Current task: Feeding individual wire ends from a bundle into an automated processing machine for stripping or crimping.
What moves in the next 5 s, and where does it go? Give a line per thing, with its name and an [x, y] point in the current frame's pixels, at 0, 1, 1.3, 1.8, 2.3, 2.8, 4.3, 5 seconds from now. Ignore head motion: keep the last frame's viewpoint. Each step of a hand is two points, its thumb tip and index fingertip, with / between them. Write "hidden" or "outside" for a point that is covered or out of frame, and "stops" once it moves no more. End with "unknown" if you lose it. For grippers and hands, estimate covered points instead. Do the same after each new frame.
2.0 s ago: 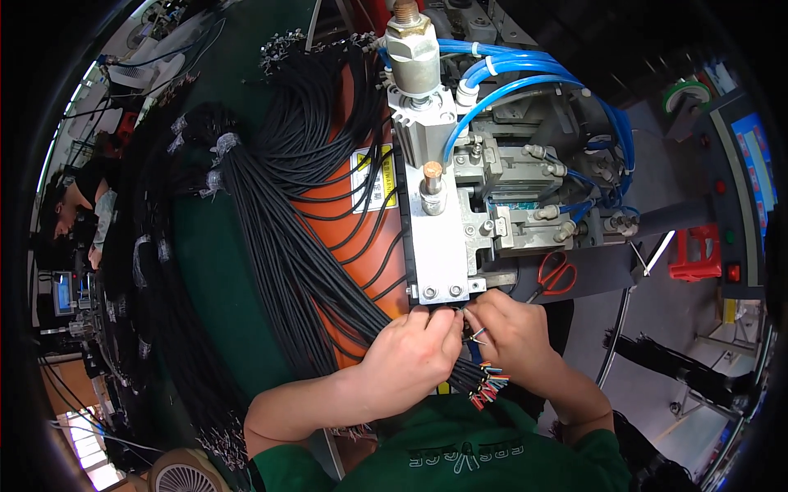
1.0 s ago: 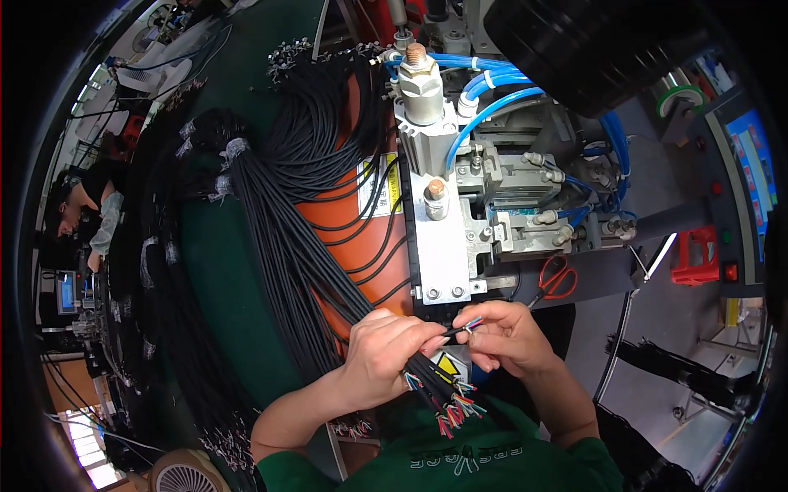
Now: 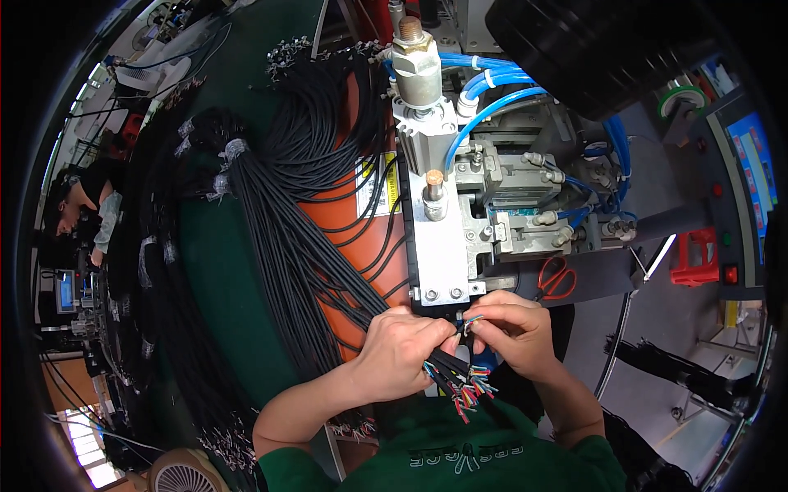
black cable with colored wires: [458, 327] [456, 318] [455, 314] [449, 316] [437, 317] hidden hidden hidden
left hand: [449, 354]/[446, 344] [434, 352]/[462, 318] [443, 346]/[455, 318] [428, 354]/[449, 321] [406, 346]/[422, 317] [409, 344]/[414, 313] [435, 362]/[445, 343] [441, 353]/[450, 334]
right hand: [475, 326]/[465, 317] [470, 321]/[472, 314] [470, 322]/[473, 309] [468, 317]/[472, 303] [471, 317]/[473, 317] [423, 348]/[417, 335] [473, 337]/[459, 328] [466, 325]/[473, 323]

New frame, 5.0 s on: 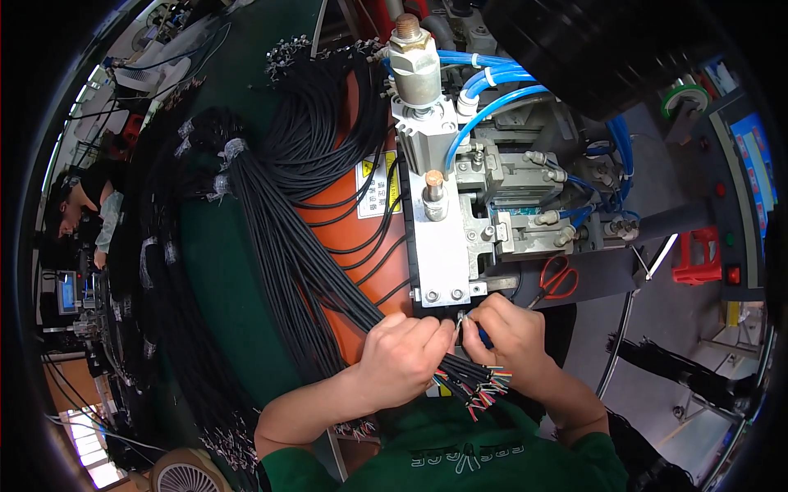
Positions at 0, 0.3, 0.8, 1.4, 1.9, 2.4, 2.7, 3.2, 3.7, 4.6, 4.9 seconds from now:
black cable with colored wires: [457, 327] [460, 316] [458, 314] [438, 316] hidden hidden hidden hidden hidden hidden hidden
black cable with colored wires: hidden hidden hidden hidden [451, 338] [462, 336] [455, 329] [458, 335] [458, 320] [459, 314] [453, 316]
left hand: [443, 353]/[451, 334] [436, 350]/[452, 317] [443, 348]/[454, 325] [404, 349]/[422, 322] [441, 361]/[437, 343] [446, 356]/[447, 344] [443, 358]/[445, 342] [445, 366]/[444, 351] [436, 358]/[459, 324] [443, 351]/[456, 319] [429, 352]/[451, 317]
right hand: [468, 325]/[474, 322] [471, 323]/[475, 319] [473, 321]/[474, 312] [467, 316]/[472, 314] [475, 346]/[462, 321] [471, 332]/[473, 325] [459, 344]/[462, 311] [473, 335]/[461, 325] [474, 325]/[477, 320] [471, 317]/[475, 311] [469, 313]/[474, 309]

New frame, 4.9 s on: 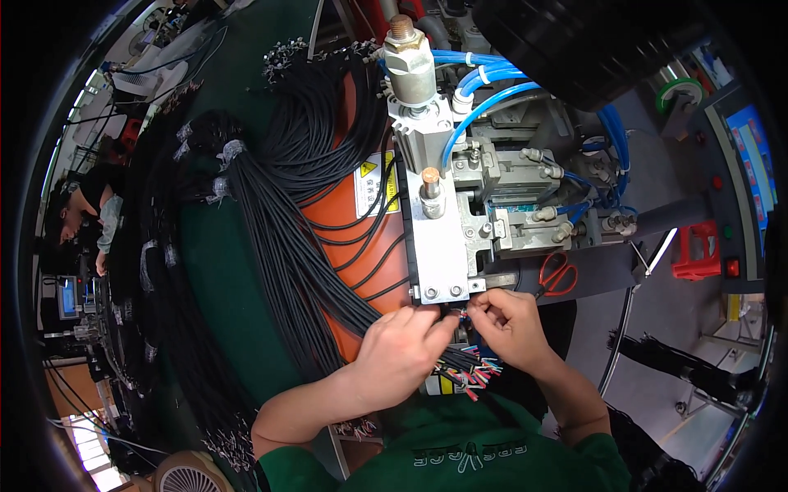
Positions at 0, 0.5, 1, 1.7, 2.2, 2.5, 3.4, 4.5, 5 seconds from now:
black cable with colored wires: hidden [440, 343] [446, 327] [455, 328] [456, 331] [455, 333] [457, 316] [454, 313] hidden
left hand: [429, 350]/[451, 315] [418, 349]/[426, 322] [437, 349]/[437, 325] [453, 345]/[440, 341] [446, 358]/[439, 348] [440, 360]/[439, 346] [439, 350]/[449, 330] [431, 344]/[446, 318] [424, 347]/[430, 325]
right hand: [468, 311]/[473, 307] [464, 355]/[452, 338] [468, 324]/[448, 313] [467, 336]/[456, 314] [471, 328]/[460, 318] [470, 330]/[459, 322] [469, 326]/[474, 320] [469, 311]/[474, 306] [472, 346]/[462, 322]

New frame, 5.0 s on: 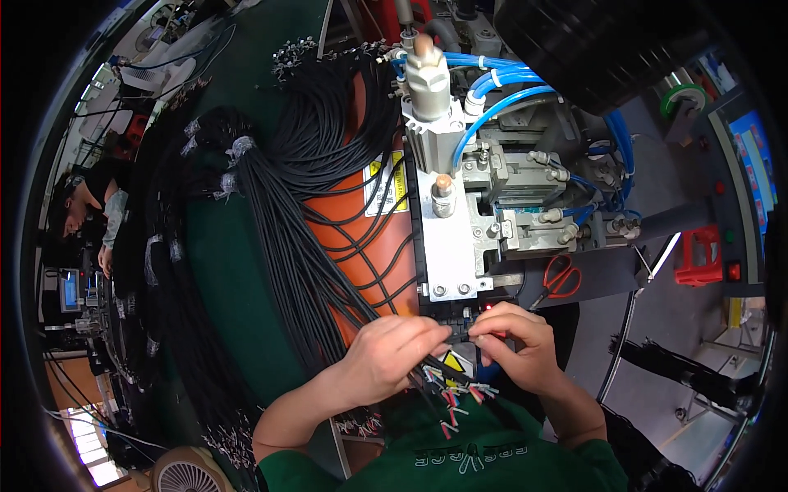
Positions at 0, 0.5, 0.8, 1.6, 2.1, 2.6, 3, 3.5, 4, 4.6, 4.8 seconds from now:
black cable with colored wires: [458, 338] [467, 328] [470, 331] [463, 329] [465, 316] [462, 311] [415, 306] hidden hidden hidden hidden
black cable with colored wires: hidden hidden hidden hidden hidden hidden hidden [449, 345] [459, 339] [459, 336] [458, 326]
left hand: [429, 347]/[436, 324] [454, 350]/[461, 329] [452, 351]/[466, 328] [456, 349]/[455, 337] [444, 349]/[462, 319] [444, 343]/[459, 318] [398, 350]/[421, 313] [417, 363]/[438, 335] [443, 355]/[452, 336] [449, 357]/[450, 343] [453, 346]/[451, 334]
right hand: [477, 346]/[468, 322] [484, 315]/[467, 317] [471, 336]/[469, 319] [472, 326]/[474, 320] [478, 320]/[480, 313] [478, 313]/[482, 308] [482, 313]/[485, 310] [473, 355]/[463, 334] [465, 347]/[460, 320] [473, 335]/[459, 325] [470, 330]/[469, 323]

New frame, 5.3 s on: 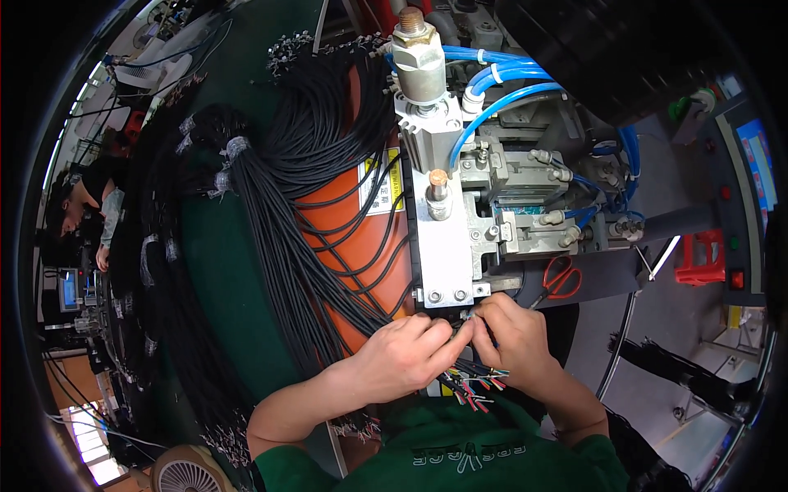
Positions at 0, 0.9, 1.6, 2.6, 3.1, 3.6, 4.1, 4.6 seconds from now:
black cable with colored wires: hidden hidden hidden [459, 339] [458, 331] [457, 333] [460, 320] [458, 316]
left hand: [440, 355]/[464, 325] [444, 349]/[458, 319] [430, 344]/[444, 317] [435, 365]/[452, 340] [451, 358]/[442, 350] [447, 366]/[444, 350] [436, 355]/[455, 320] [437, 351]/[451, 318]
right hand: [475, 321]/[479, 317] [476, 320]/[477, 315] [472, 311]/[477, 308] [467, 343]/[465, 330] [473, 336]/[463, 318] [473, 332]/[457, 325] [476, 324]/[480, 321] [475, 322]/[478, 318]

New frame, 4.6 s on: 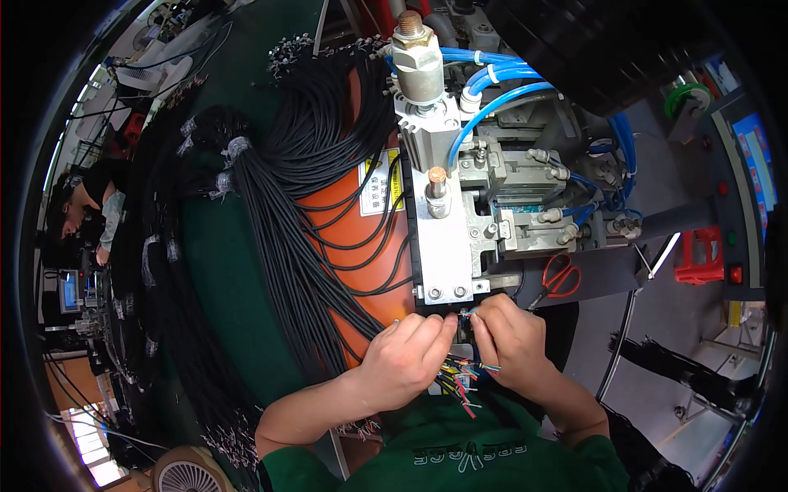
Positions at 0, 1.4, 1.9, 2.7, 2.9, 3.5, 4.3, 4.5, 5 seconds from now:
black cable with colored wires: hidden [460, 334] [456, 327] [460, 328] [459, 316] [458, 312] [446, 315] [418, 302] hidden
left hand: [437, 350]/[451, 317] [432, 348]/[440, 321] [438, 360]/[443, 346] [444, 361]/[450, 343] [436, 351]/[452, 319] [444, 349]/[459, 315] [418, 350]/[437, 318] [406, 340]/[421, 306] [444, 350]/[449, 331]
right hand: [475, 321]/[478, 317] [482, 335]/[474, 323] [466, 343]/[462, 312] [472, 324]/[477, 321] [474, 321]/[479, 317] [476, 316]/[478, 311] [474, 310]/[473, 315] [475, 318]/[477, 304] [480, 331]/[467, 321]

